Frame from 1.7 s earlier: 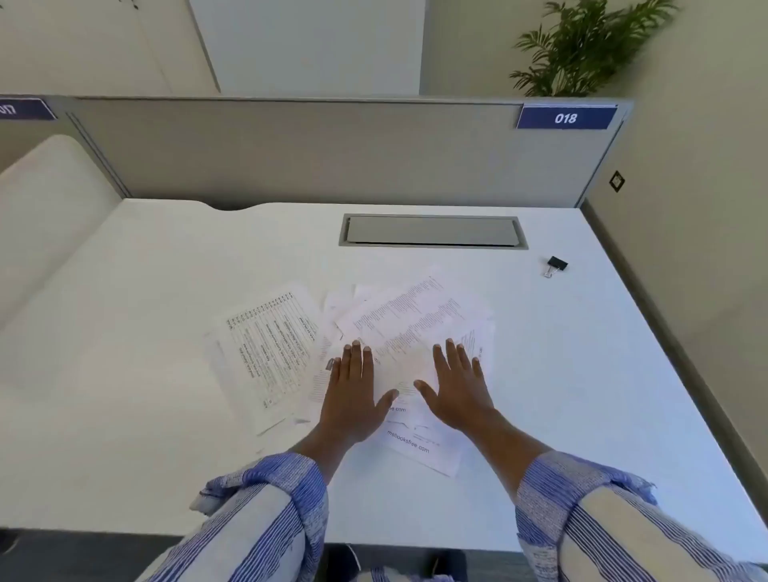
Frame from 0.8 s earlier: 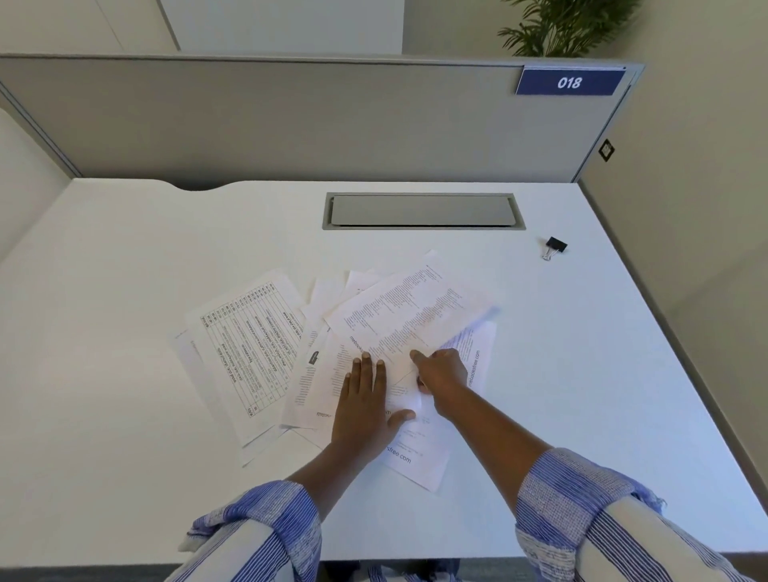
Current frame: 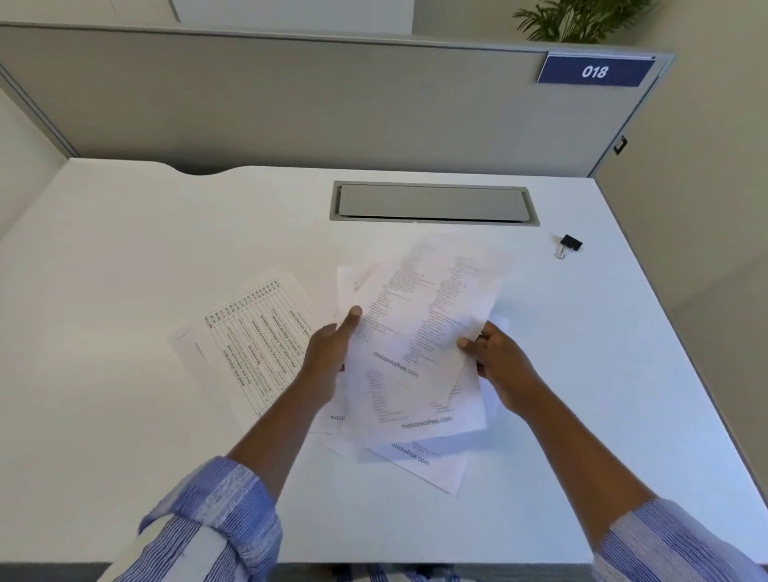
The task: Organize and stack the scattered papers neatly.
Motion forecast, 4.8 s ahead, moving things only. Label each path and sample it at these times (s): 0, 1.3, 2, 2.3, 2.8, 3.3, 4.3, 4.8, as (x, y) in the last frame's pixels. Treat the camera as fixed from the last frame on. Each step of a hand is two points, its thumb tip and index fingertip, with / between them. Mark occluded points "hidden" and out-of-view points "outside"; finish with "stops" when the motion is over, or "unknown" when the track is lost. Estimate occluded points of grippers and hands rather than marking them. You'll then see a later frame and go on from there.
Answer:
two-column index sheets: (422, 336) (409, 349) (428, 353) (431, 328) (450, 259) (452, 291) (563, 354) (572, 348)
dense text sheets: hidden hidden hidden hidden (472, 354) (472, 354) (472, 354) (459, 339)
left hand: (362, 306)/(354, 332) (312, 338)/(313, 337) (383, 383)/(368, 393) (388, 313)/(370, 304) (401, 282)/(399, 258) (406, 322)/(400, 305) (503, 416)/(444, 354) (429, 378)/(441, 361)
right hand: (458, 343)/(454, 327) (476, 366)/(478, 372) (474, 363)/(465, 351) (484, 332)/(474, 319) (503, 291)/(496, 274) (498, 318)/(489, 299) (600, 351)/(620, 337) (517, 322)/(509, 345)

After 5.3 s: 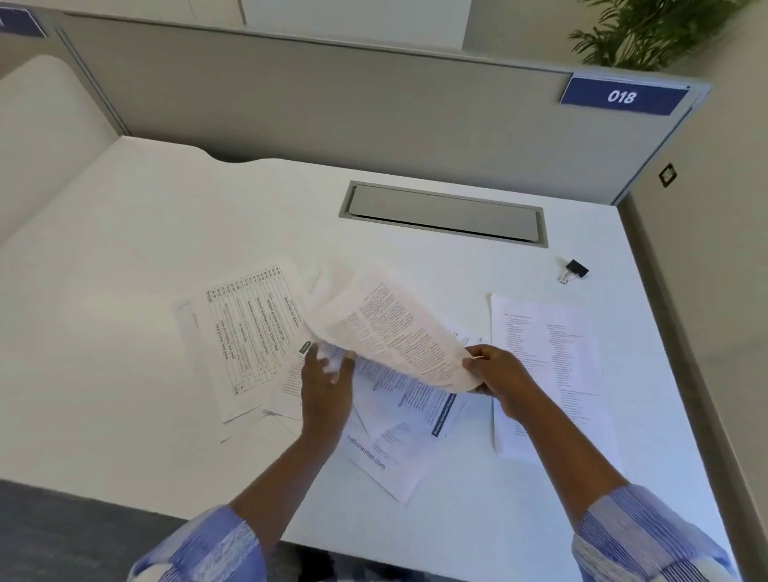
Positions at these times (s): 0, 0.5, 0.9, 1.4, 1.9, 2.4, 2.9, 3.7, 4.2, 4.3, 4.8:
dense text sheets: (390, 330) (352, 376) (361, 375) (366, 359) (382, 343) (399, 304) (404, 293) (552, 376) stops
sheets with two dark pictures: hidden hidden hidden hidden hidden hidden (397, 360) (397, 360) (397, 360) (397, 360) (356, 355)
left hand: (350, 353)/(321, 345) (321, 378)/(317, 364) (335, 373)/(333, 356) (345, 363)/(343, 349) (347, 344)/(336, 344) (355, 313)/(357, 294) (357, 330)/(349, 305) (501, 399)/(500, 380) (464, 388)/(450, 363) (427, 381)/(412, 361) (343, 360)/(314, 366)
right hand: (467, 364)/(460, 359) (439, 354)/(470, 332) (435, 347)/(450, 331) (452, 337)/(450, 332) (435, 347)/(431, 340) (440, 326)/(437, 310) (457, 321)/(458, 309) (609, 406)/(615, 393) (531, 375)/(547, 362) (490, 365)/(504, 355) (392, 382)/(432, 355)

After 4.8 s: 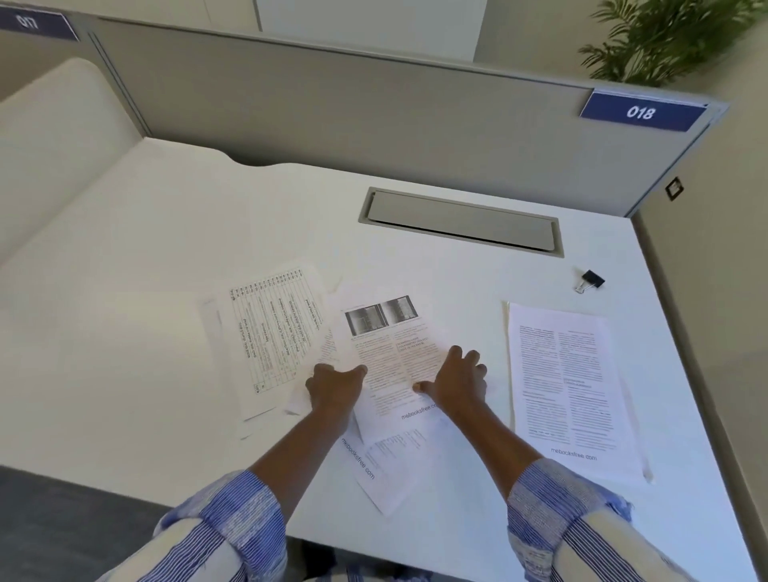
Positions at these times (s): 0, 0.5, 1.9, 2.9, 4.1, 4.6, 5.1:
sheets with two dark pictures: (394, 358) (374, 351) (361, 368) (419, 282) (423, 362) stops
sheets with a printed table: (274, 334) (274, 334) (274, 334) (274, 334) (276, 322) (277, 324) (285, 254)
left hand: (367, 363)/(336, 368) (351, 370)/(357, 358) (353, 352)/(346, 341) (380, 301)/(376, 287) (293, 342)/(234, 332) (273, 336)/(223, 328) (267, 240)/(254, 235)
right hand: (414, 386)/(453, 360) (421, 359)/(433, 364) (444, 330)/(445, 337) (491, 314)/(492, 296) (390, 369)/(414, 347) (313, 408)/(350, 340) (317, 399)/(350, 343)

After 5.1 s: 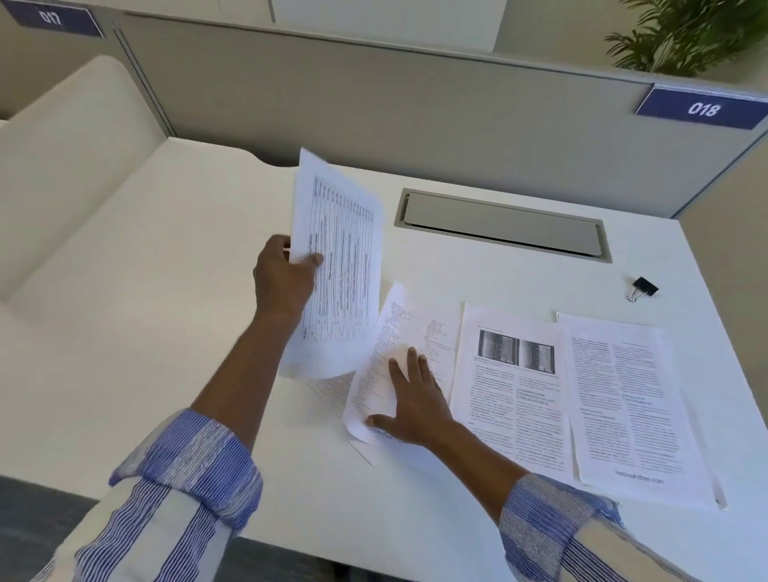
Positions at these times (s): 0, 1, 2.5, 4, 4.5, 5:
sheets with a printed table: (336, 266) (438, 298) (516, 381) stops
paper bundle topped by an index page: (408, 360) (408, 360) (408, 360) (362, 348) (363, 347) (364, 363)
left hand: (318, 253)/(304, 247) (388, 312)/(382, 282) (359, 348)/(317, 336) (312, 353)/(313, 345) (306, 346)/(309, 347) (333, 340)/(304, 365)
right hand: (367, 417)/(396, 356) (481, 327)/(484, 301) (419, 402)/(436, 351) (334, 395)/(372, 342) (431, 335)/(435, 336) (413, 335)/(412, 329)

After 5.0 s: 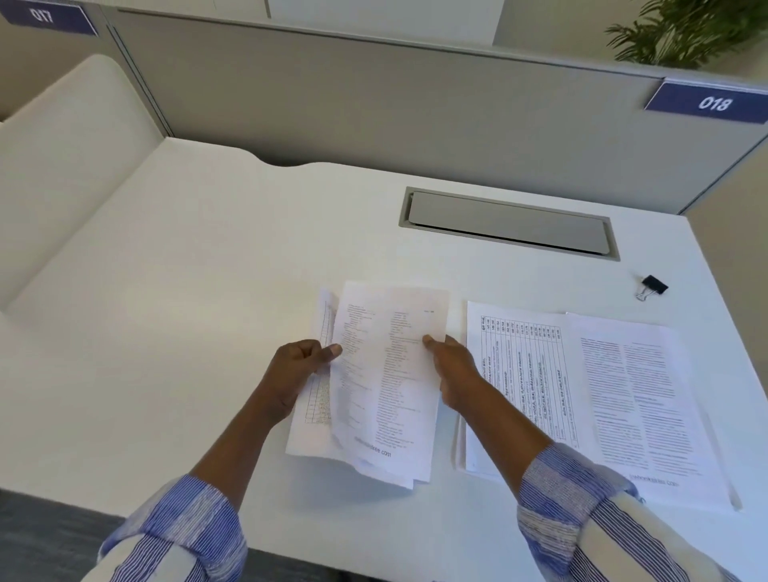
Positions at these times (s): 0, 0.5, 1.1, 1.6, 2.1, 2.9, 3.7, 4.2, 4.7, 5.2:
dense text sheets: (636, 406) (636, 406) (636, 406) (636, 406) (636, 406) (636, 406) (636, 406) (624, 405) (601, 386) hidden
paper bundle topped by an index page: (382, 378) (381, 382) (400, 311) (440, 313) (581, 396) (615, 410) (637, 415) (586, 379) (616, 394) (596, 411)
left hand: (342, 347)/(312, 372) (357, 343)/(328, 332) (339, 308)/(341, 285) (362, 324)/(357, 321) (488, 380)/(483, 375) (493, 382)/(475, 387) (507, 383)/(503, 377) (449, 365)/(454, 353) (485, 384)/(486, 369) (489, 380)/(470, 360)
right hand: (422, 338)/(421, 333) (419, 348)/(416, 342) (433, 317)/(429, 300) (468, 331)/(463, 326) (590, 411)/(591, 396) (567, 418)/(590, 409) (566, 421)/(590, 407) (654, 406)/(703, 415) (590, 405)/(631, 405) (582, 397)/(601, 396)

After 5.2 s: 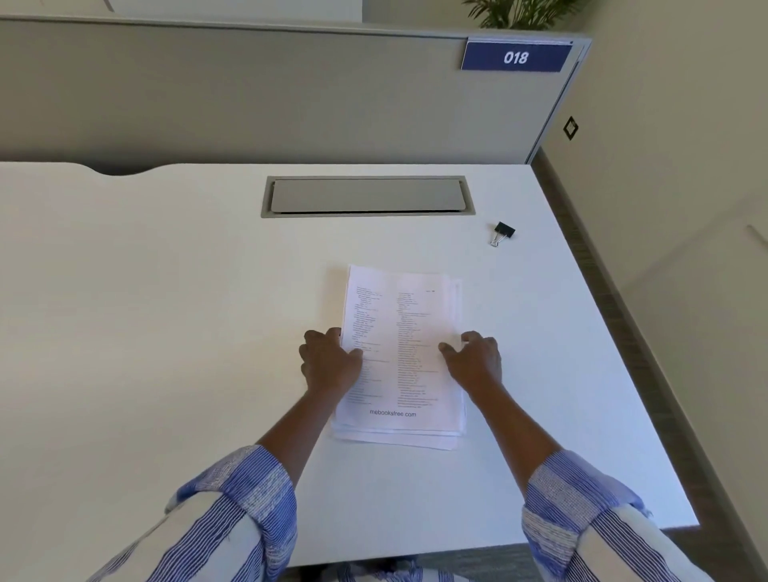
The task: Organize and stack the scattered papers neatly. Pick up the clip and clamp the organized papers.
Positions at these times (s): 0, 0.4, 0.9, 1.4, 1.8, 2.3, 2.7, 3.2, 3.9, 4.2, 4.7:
paper bundle topped by an index page: (402, 354) (399, 355) (397, 359) (394, 345) (372, 291) (359, 290) (367, 289) (366, 287) (324, 330) (324, 318) (331, 326)
left hand: (357, 350)/(340, 335) (361, 347)/(346, 355) (360, 342)/(354, 341) (364, 338)/(369, 319) (323, 294)/(322, 277) (304, 297)/(302, 284) (309, 306)/(307, 290) (307, 292)/(305, 281) (249, 293)/(255, 281) (245, 309)/(247, 295) (254, 343)/(258, 334)
right hand: (443, 345)/(464, 339) (432, 362)/(457, 339) (430, 365)/(455, 342) (429, 334)/(448, 337) (428, 286)/(422, 272) (411, 293)/(408, 270) (418, 299)/(417, 278) (423, 287)/(420, 274) (422, 281)/(418, 279) (409, 307)/(398, 286) (413, 326)/(407, 315)

